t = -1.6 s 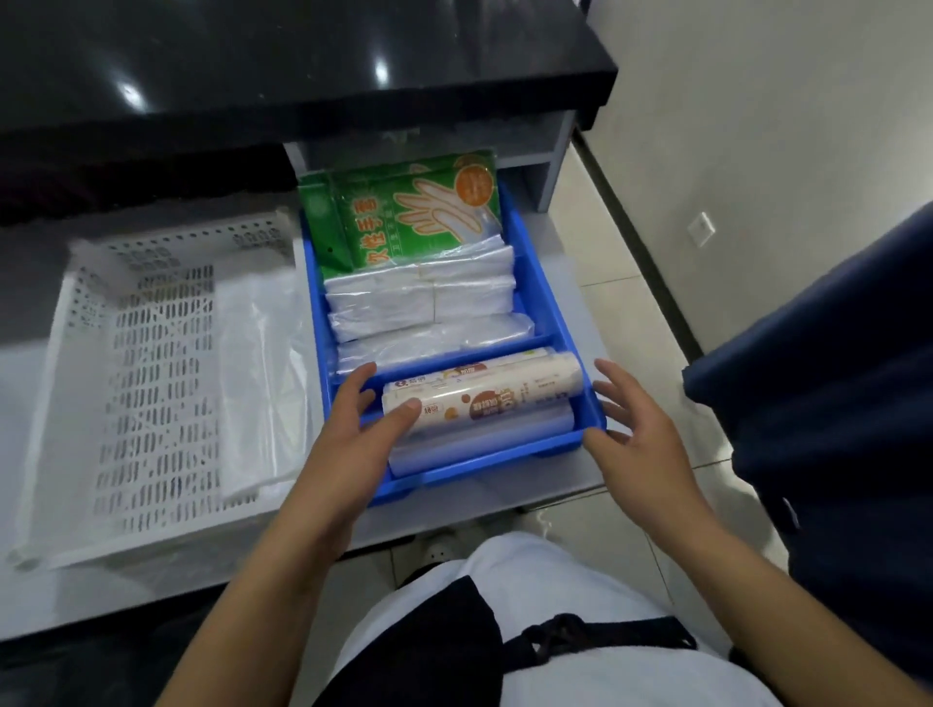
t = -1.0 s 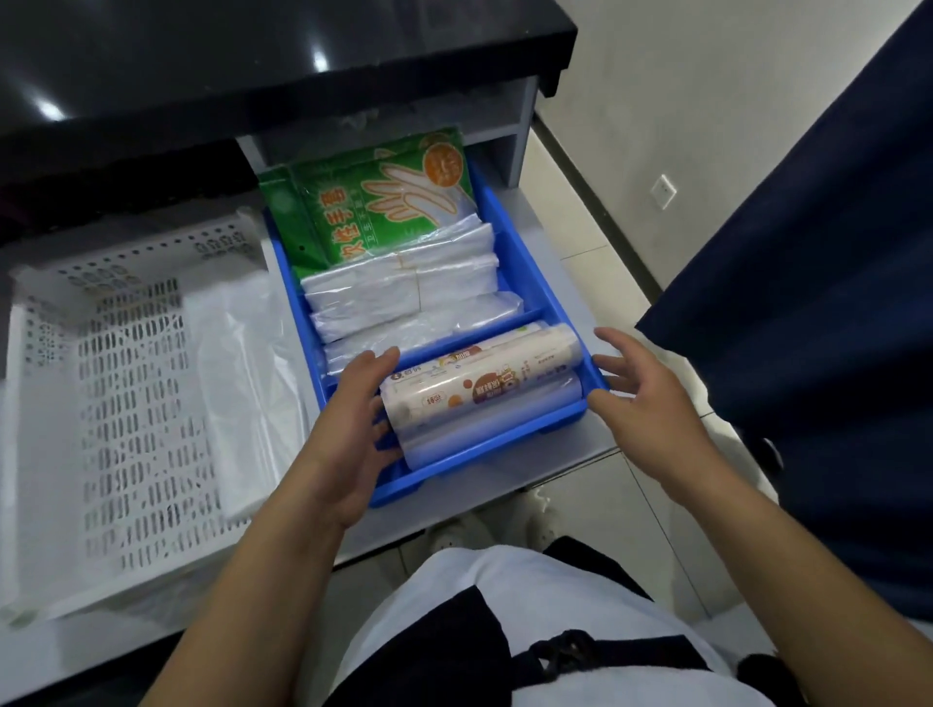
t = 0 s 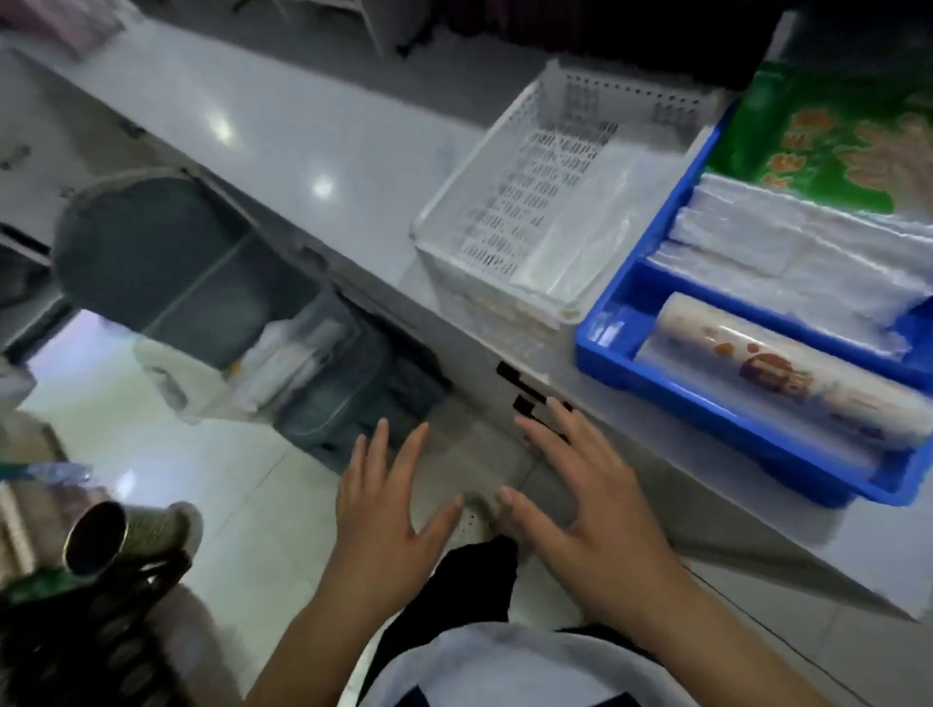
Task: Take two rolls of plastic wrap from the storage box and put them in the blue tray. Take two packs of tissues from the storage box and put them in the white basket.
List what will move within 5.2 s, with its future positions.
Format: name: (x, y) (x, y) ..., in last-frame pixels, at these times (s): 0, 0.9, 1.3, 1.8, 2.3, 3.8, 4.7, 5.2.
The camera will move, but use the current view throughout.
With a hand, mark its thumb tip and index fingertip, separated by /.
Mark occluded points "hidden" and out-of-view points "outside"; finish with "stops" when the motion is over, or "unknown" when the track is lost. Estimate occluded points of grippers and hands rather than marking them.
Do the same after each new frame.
white bundle with rubber band: (299, 364) (299, 364) (299, 364) (299, 364) (307, 355) (232, 324) (284, 355) (277, 346)
white bundle with rubber band: (264, 354) (264, 354) (264, 354) (264, 354) (264, 354) (264, 354) (267, 357) (245, 346)
left hand: (459, 490)/(419, 418) (199, 451)/(173, 415) (146, 387)/(131, 373) (246, 364)/(245, 361) (278, 372)/(276, 369) (193, 346)/(210, 334) (269, 355)/(260, 361) (246, 346)/(251, 343)
right hand: (498, 487)/(508, 411) (166, 410)/(205, 369) (232, 318)/(247, 298) (287, 340)/(299, 315) (279, 334)/(295, 310) (210, 303)/(223, 304) (270, 342)/(282, 337) (266, 332)/(273, 324)

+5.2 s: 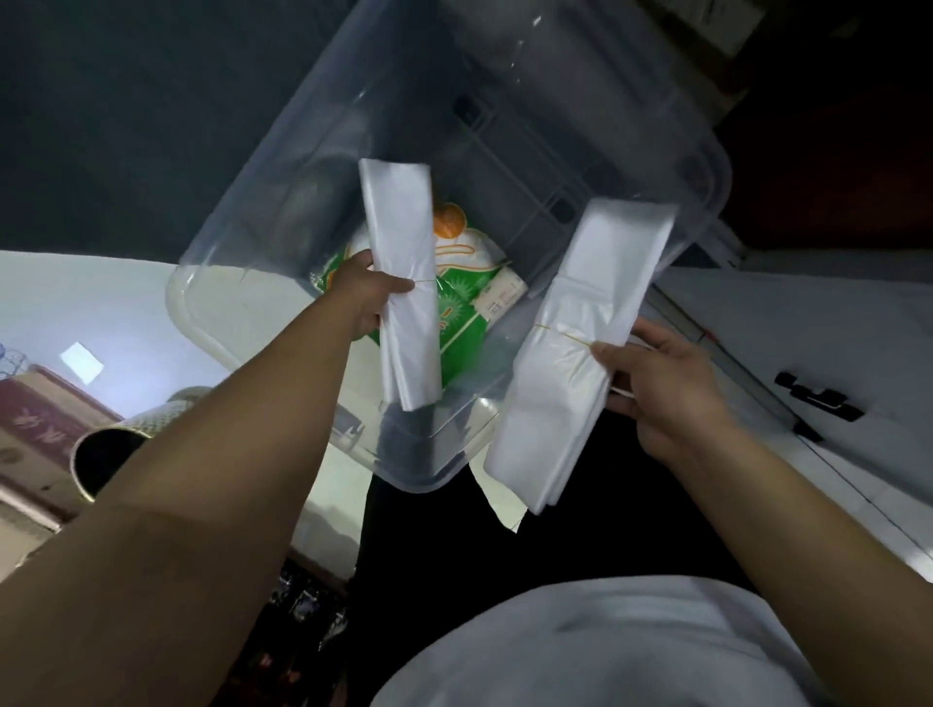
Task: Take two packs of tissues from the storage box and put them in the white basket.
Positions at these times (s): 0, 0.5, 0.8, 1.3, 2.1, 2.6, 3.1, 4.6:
white bundle with rubber band: (574, 350) (617, 253) (851, 344) outside outside outside hidden outside
white bundle with rubber band: (405, 283) (365, 353) (386, 467) outside outside outside outside outside
left hand: (415, 286)/(398, 261) (382, 385)/(348, 339) (401, 508)/(349, 447) outside outside outside outside outside
right hand: (589, 346)/(593, 319) (637, 270)/(641, 202) (904, 393)/outside outside outside outside unknown

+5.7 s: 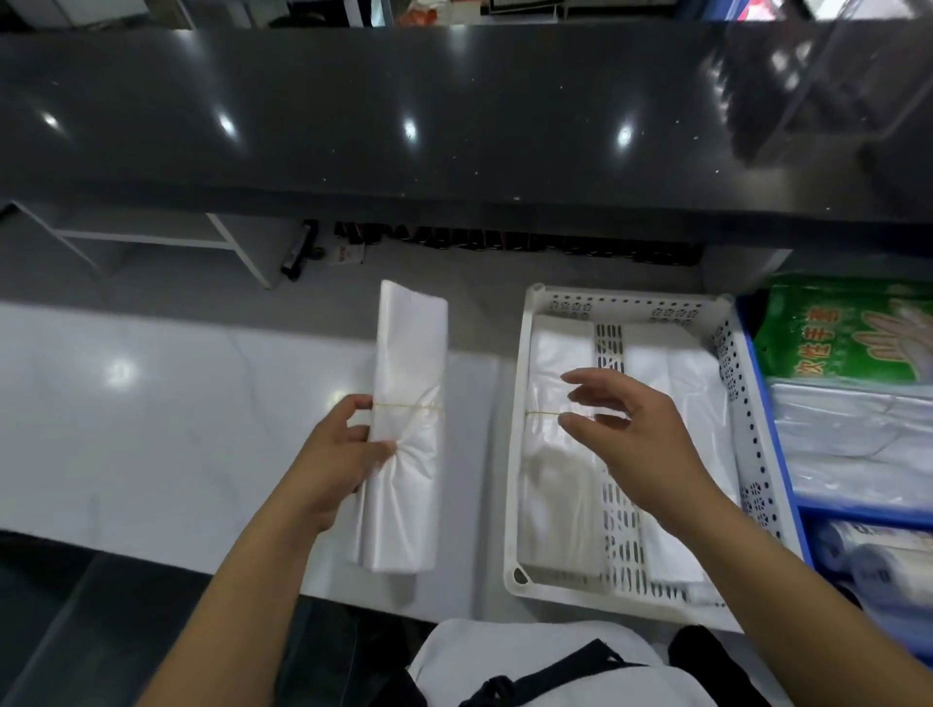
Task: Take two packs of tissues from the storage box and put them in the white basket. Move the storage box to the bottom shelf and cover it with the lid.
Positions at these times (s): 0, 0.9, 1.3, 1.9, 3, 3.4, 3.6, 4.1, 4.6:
white bundle with rubber band: (405, 426) (612, 423) (567, 439) (561, 440) hidden hidden hidden hidden hidden
clear plastic storage box: (146, 649) (146, 649) (146, 649) (146, 649) (146, 649) (146, 649) (146, 649) (176, 703) outside
left hand: (394, 448)/(393, 414) (500, 420)/(502, 390) (527, 459)/(517, 402) (511, 511)/(518, 453) outside outside outside outside outside
right hand: (558, 415)/(560, 377) (630, 417)/(632, 375) (572, 454)/(582, 395) (568, 454)/(568, 411) outside outside outside/(216, 694) outside (190, 616)/(231, 561)

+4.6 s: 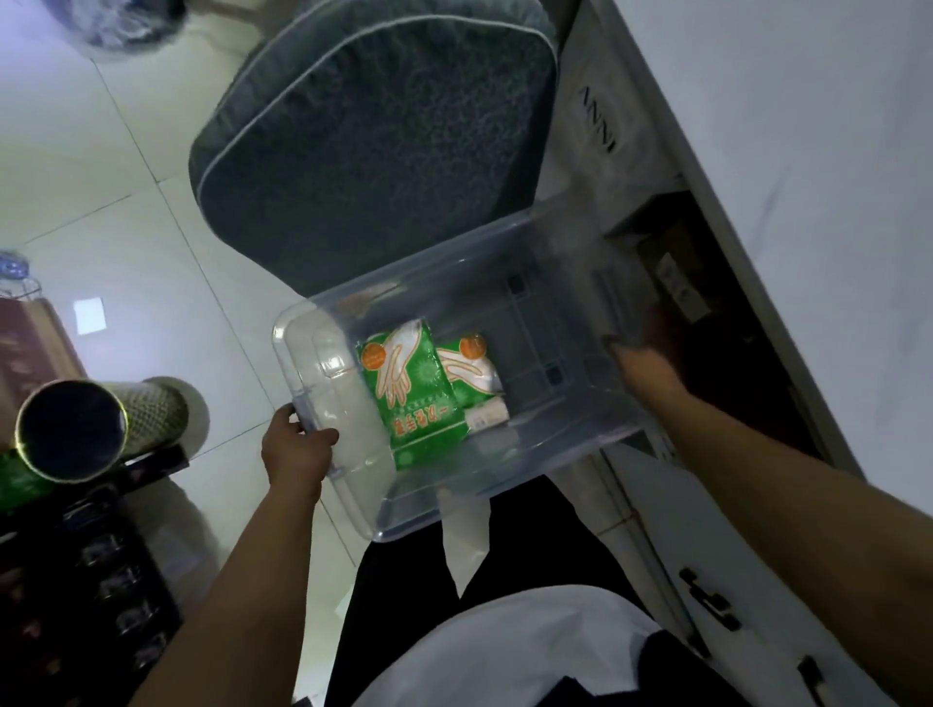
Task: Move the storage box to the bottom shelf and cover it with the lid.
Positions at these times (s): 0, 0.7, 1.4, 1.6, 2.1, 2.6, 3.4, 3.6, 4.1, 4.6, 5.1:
clear plastic storage box: (466, 372) (446, 416) (469, 558) (514, 658) outside outside outside outside outside outside outside
left hand: (334, 435)/(306, 406) (311, 423)/(295, 400) (382, 433)/(382, 424) (486, 526)/(473, 522) outside outside outside outside outside outside outside
right hand: (601, 341)/(643, 324) (623, 357)/(608, 386) outside outside outside outside outside outside outside outside outside

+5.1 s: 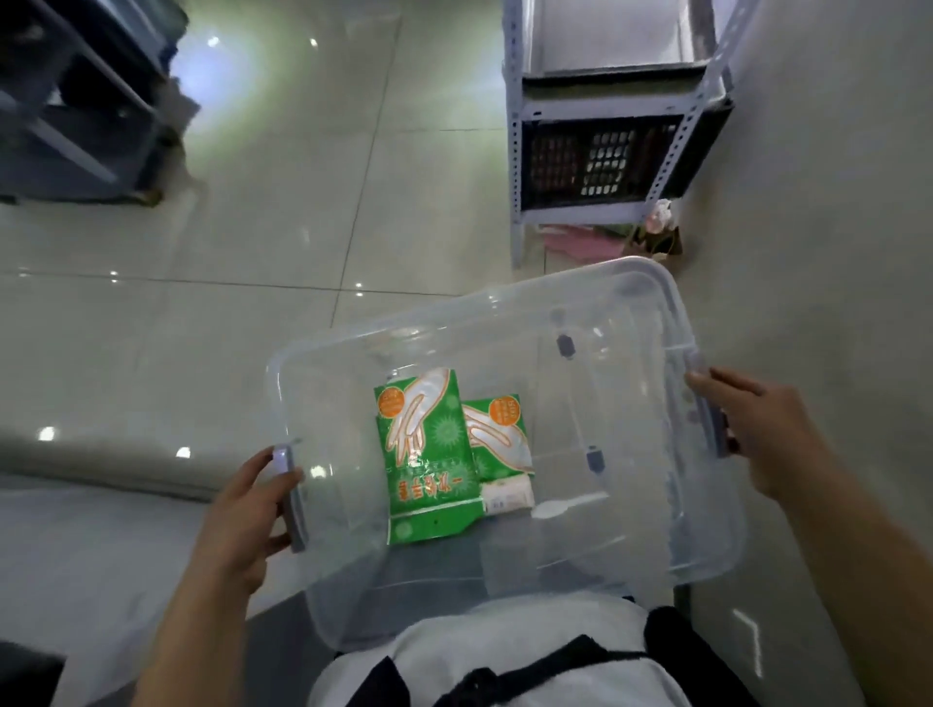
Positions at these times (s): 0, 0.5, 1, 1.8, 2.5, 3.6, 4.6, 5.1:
clear plastic storage box: (503, 455) (406, 226) (306, 124) outside outside (452, 105) (460, 138) (469, 136)
left hand: (303, 476)/(295, 448) (211, 177)/(205, 172) (137, 62)/(134, 64) outside outside (450, 1)/(463, 3) (463, 34)/(468, 42) (518, 36)/(539, 21)
right hand: (691, 378)/(691, 377) (486, 93)/(503, 91) outside outside outside (432, 69)/(432, 69) (453, 134)/(459, 144) (497, 66)/(516, 67)

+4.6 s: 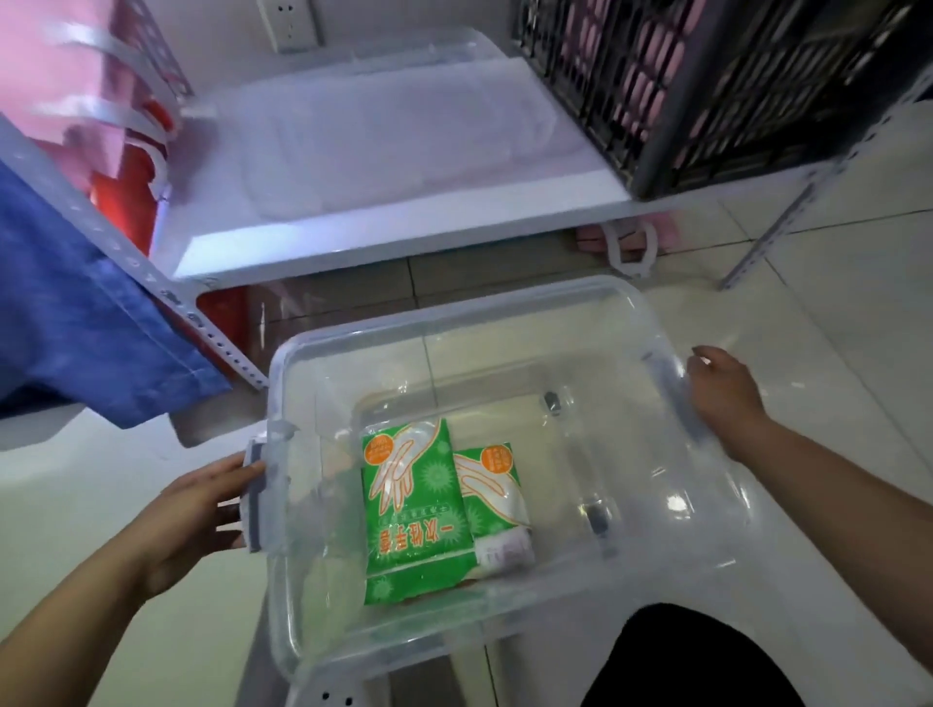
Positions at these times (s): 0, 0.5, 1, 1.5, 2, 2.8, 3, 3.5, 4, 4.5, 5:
clear plastic storage box: (488, 481) (483, 455) (483, 455) (483, 455) (483, 455) (483, 455) (483, 455) (483, 455) (483, 455) (484, 460) (448, 426)
clear plastic box lid: (394, 128) (394, 128) (369, 143) (427, 24) (417, 193) (492, 461) (490, 460) (484, 469) (483, 477) (488, 491) (474, 472)
left hand: (268, 461)/(280, 452) (332, 256)/(299, 200) (302, 285)/(321, 248) (210, 99)/(206, 30) outside (296, 428)/(268, 372) (283, 452)/(263, 411) (288, 474)/(267, 460) (273, 497)/(276, 462) (279, 668)/(296, 592) (101, 635)/(149, 527)
right hand: (692, 360)/(688, 351) (452, 284)/(475, 222) (486, 254)/(513, 202) (508, 232)/(605, 149) (669, 220)/(687, 214) (659, 404)/(670, 377) (653, 397)/(691, 355) (661, 407)/(674, 395) (661, 419)/(677, 388) (688, 511)/(699, 466) (771, 457)/(759, 389)

